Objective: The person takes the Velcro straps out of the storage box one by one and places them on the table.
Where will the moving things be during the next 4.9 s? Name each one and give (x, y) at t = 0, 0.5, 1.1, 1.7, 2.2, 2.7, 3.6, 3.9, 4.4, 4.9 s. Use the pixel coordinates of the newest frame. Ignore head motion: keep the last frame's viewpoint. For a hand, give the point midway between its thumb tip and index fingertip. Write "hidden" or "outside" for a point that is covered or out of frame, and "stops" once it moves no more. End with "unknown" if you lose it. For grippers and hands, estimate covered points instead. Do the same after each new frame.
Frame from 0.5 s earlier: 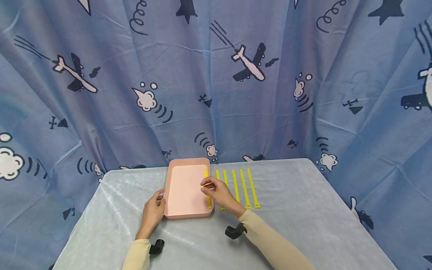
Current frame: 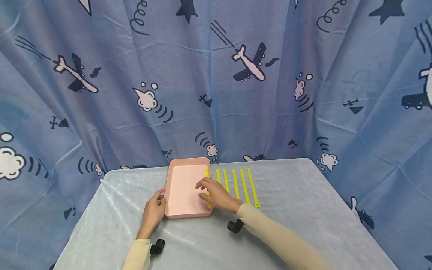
yellow Velcro strap: (208, 188) (208, 188) (208, 187) (207, 188) (200, 191) (201, 191) (199, 194) (202, 189) (198, 190) (204, 183)
right hand: (205, 191) (207, 193) (207, 192) (208, 192) (206, 193) (206, 194) (204, 194) (205, 192) (204, 190) (210, 183)

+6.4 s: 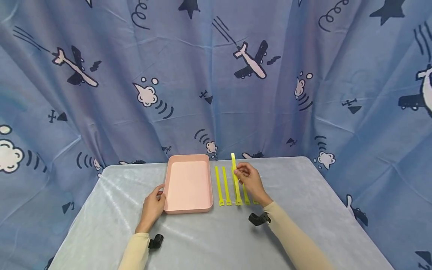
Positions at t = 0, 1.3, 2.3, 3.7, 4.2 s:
yellow Velcro strap: (236, 177) (260, 180) (263, 183) (260, 185) (260, 185)
right hand: (242, 169) (266, 169) (270, 171) (269, 173) (261, 174)

